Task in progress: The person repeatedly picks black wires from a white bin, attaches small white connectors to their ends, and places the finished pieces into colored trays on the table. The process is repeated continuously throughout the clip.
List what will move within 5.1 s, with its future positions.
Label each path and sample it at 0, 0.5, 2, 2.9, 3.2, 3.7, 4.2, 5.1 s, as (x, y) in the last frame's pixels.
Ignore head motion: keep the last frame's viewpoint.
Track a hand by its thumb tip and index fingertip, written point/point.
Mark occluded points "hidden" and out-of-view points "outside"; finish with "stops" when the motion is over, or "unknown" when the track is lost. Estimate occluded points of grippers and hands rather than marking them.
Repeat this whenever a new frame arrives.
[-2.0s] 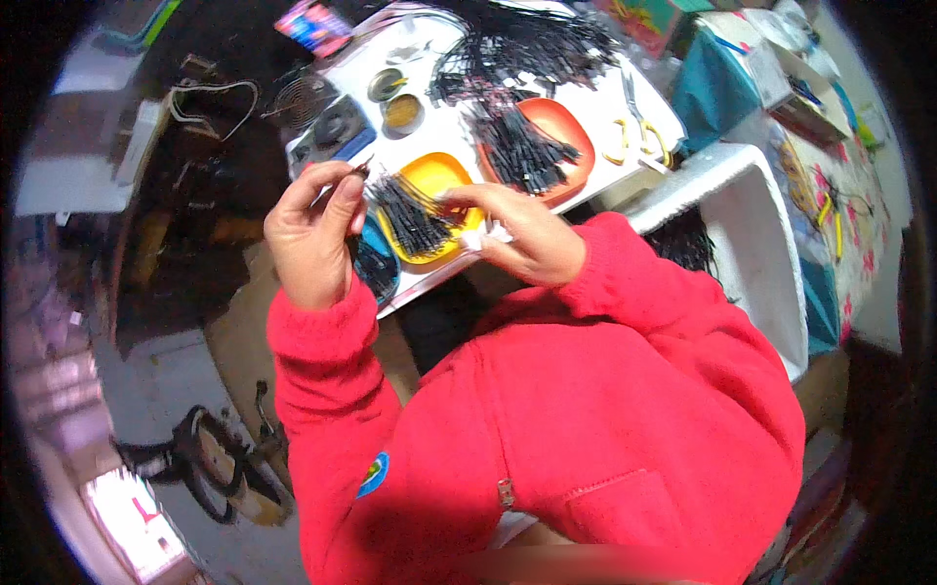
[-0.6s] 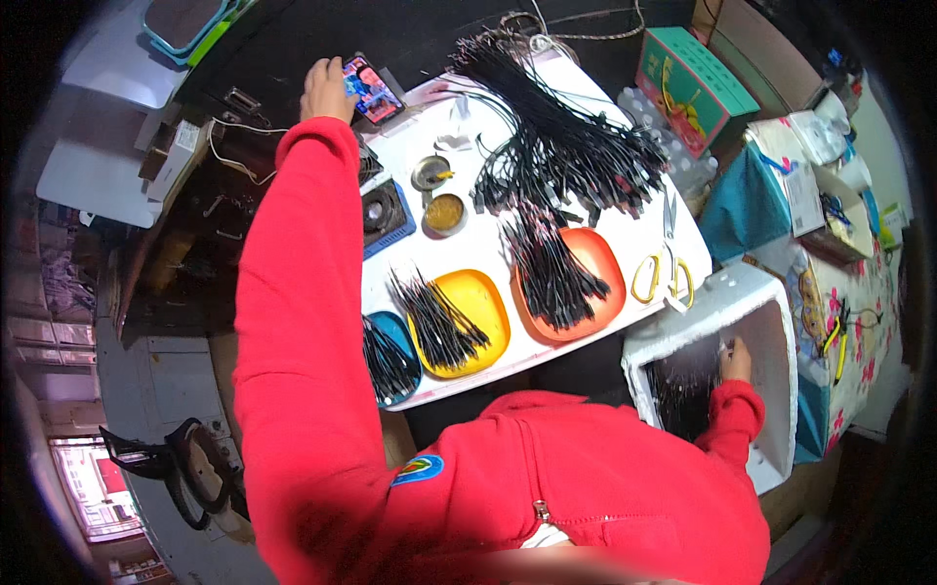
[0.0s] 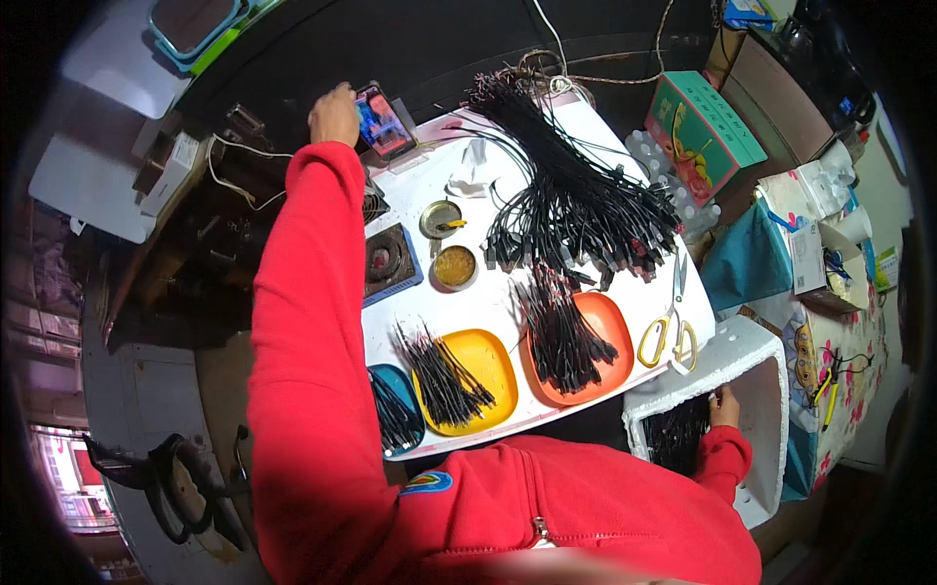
bunch of black wires with stripped ends: hidden hidden (350, 360) (435, 459) (448, 473) (455, 465) (461, 482) (491, 425)
left hand: (350, 94)/(346, 88) (296, 298)/(292, 292) (338, 354)/(339, 343) (413, 442)/(426, 439) (437, 456)/(444, 450) (448, 465)/(456, 453) (454, 473)/(467, 468) (496, 421)/(501, 416)
right hand: (714, 396)/(717, 391) (701, 422)/(704, 430) (455, 355)/(460, 348) (460, 461)/(461, 444) (459, 476)/(458, 461) (470, 454)/(472, 441) (475, 477)/(465, 461) (596, 307)/(599, 303)

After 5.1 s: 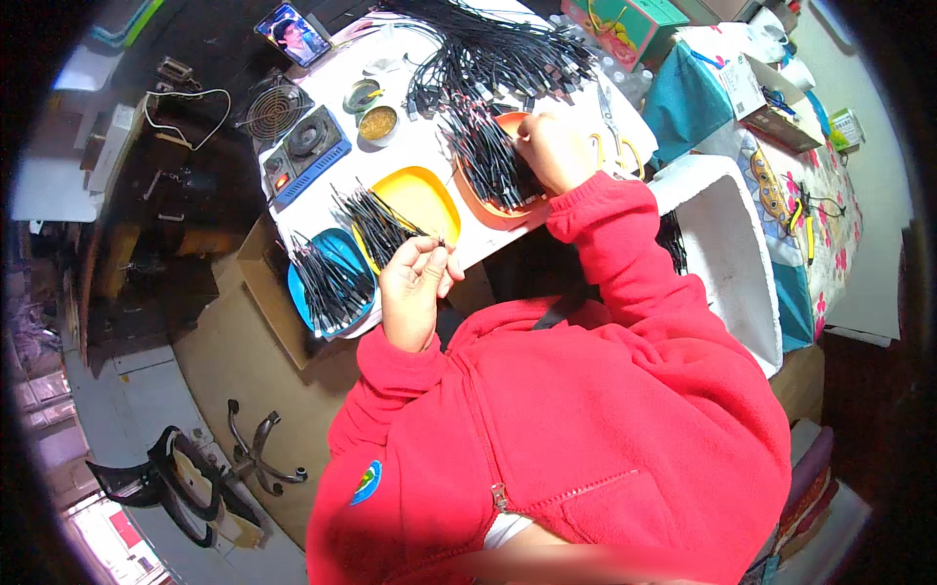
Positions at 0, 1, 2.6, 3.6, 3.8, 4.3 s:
bunch of black wires with stripped ends: (438, 256) (446, 265) (454, 287) (437, 260) (453, 252) (359, 261)
left hand: (441, 249)/(446, 244) (434, 245)/(438, 234) (448, 283)/(465, 279) (437, 249)/(451, 253) (441, 224)/(461, 223) (318, 239)/(339, 234)
right hand: (526, 137)/(528, 135) (453, 277)/(464, 266) (464, 265)/(450, 264) (534, 44)/(536, 42) (529, 114)/(542, 111) (466, 328)/(473, 314)

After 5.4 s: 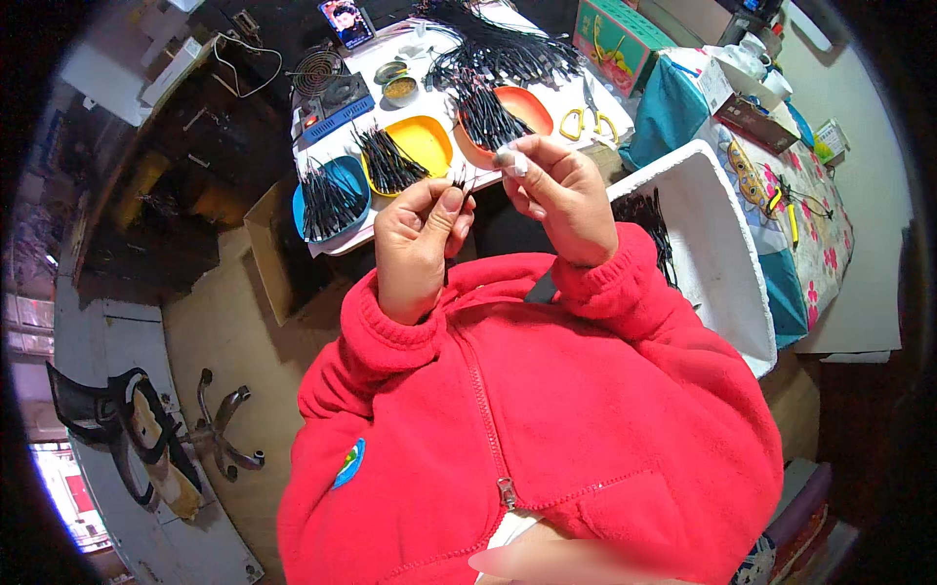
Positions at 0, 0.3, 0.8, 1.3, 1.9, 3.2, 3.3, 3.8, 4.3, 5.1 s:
bunch of black wires with stripped ends: (457, 205) (468, 202) (471, 206) (469, 213) (468, 220) (486, 226) (485, 225) (483, 226) (467, 238) (486, 235)
left hand: (455, 191)/(469, 199) (460, 191)/(474, 194) (464, 199)/(480, 202) (461, 202)/(477, 203) (468, 214)/(488, 216) (483, 222)/(499, 230) (481, 220)/(497, 226) (481, 228)/(493, 235) (467, 238)/(476, 247) (479, 246)/(483, 231)
right hand: (511, 161)/(496, 160) (494, 184)/(486, 173) (491, 197)/(483, 182) (496, 190)/(489, 183) (494, 191)/(471, 182) (494, 202)/(478, 185) (491, 203)/(477, 182) (494, 198)/(506, 210) (519, 194)/(525, 191) (501, 227)/(499, 234)

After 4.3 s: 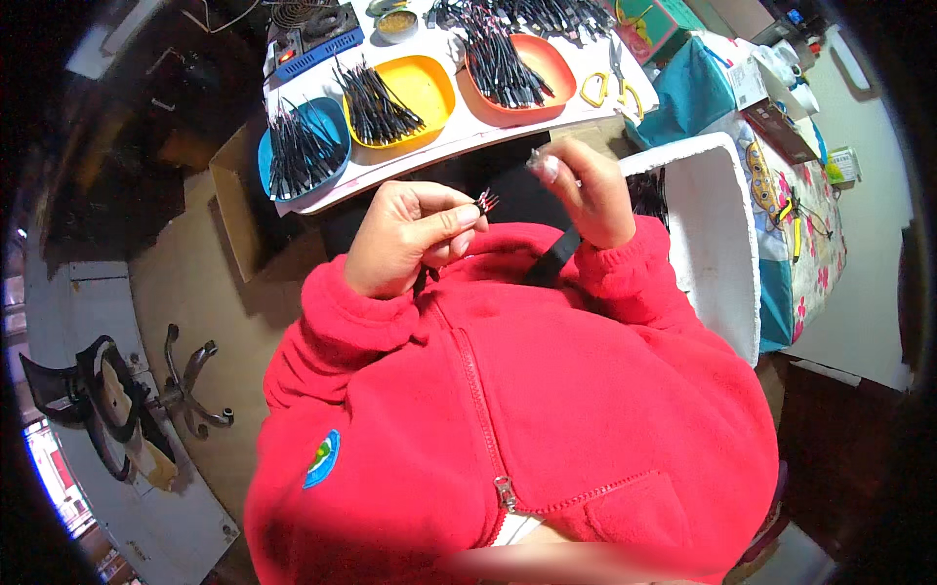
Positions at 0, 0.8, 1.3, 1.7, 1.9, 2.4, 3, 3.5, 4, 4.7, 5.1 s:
bunch of black wires with stripped ends: (471, 214) (492, 210) (483, 211) (488, 220) (488, 235) (456, 222) (481, 233) (477, 225) (480, 234) (488, 215) (478, 167)
left hand: (472, 214)/(481, 225) (483, 223)/(491, 206) (481, 217)/(486, 213) (481, 228)/(484, 216) (480, 241)/(492, 234) (452, 221)/(461, 209) (478, 238)/(486, 228) (472, 230)/(479, 222) (472, 236)/(482, 227) (480, 218)/(496, 205) (472, 170)/(484, 161)
right hand: (536, 164)/(543, 160) (512, 202)/(508, 209) (512, 209)/(518, 193) (516, 215)/(506, 216) (518, 230)/(507, 202) (546, 184)/(546, 165) (508, 237)/(509, 217) (519, 220)/(517, 199) (515, 237)/(503, 234) (510, 214)/(513, 195) (495, 168)/(498, 156)

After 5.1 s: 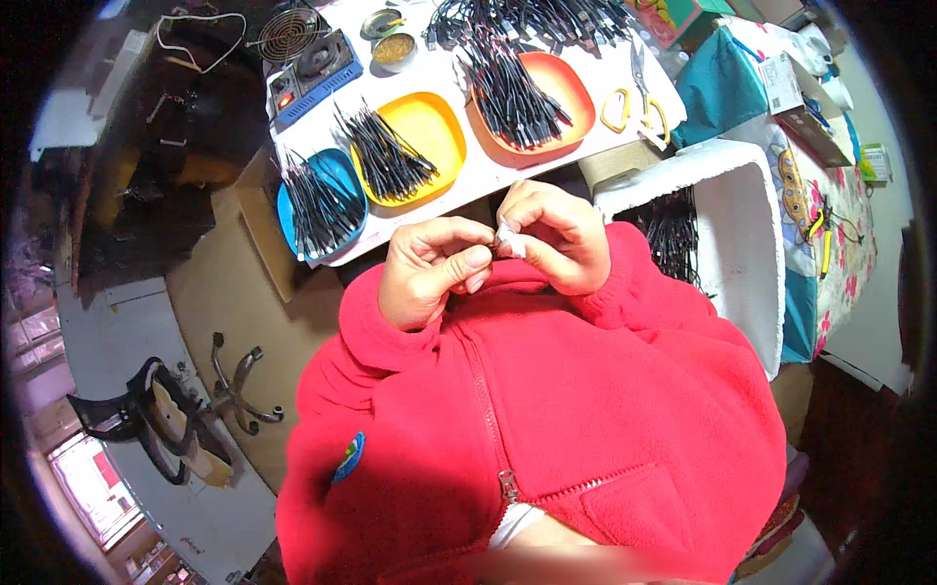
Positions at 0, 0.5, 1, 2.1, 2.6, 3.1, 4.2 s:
bunch of black wires with stripped ends: (490, 247) (364, 60) (387, 64) (293, 98) (303, 92) (306, 88) (747, 236)
left hand: (484, 253)/(495, 240) (372, 48)/(370, 44) (399, 52)/(398, 49) (299, 71)/(296, 66) (306, 71)/(303, 67) (306, 67)/(302, 63) (341, 78)/(347, 53)
right hand: (508, 245)/(509, 235) (496, 190)/(480, 176) (501, 173)/(490, 168) (500, 185)/(486, 179) (500, 178)/(488, 173) (510, 189)/(495, 178) (738, 263)/(736, 261)

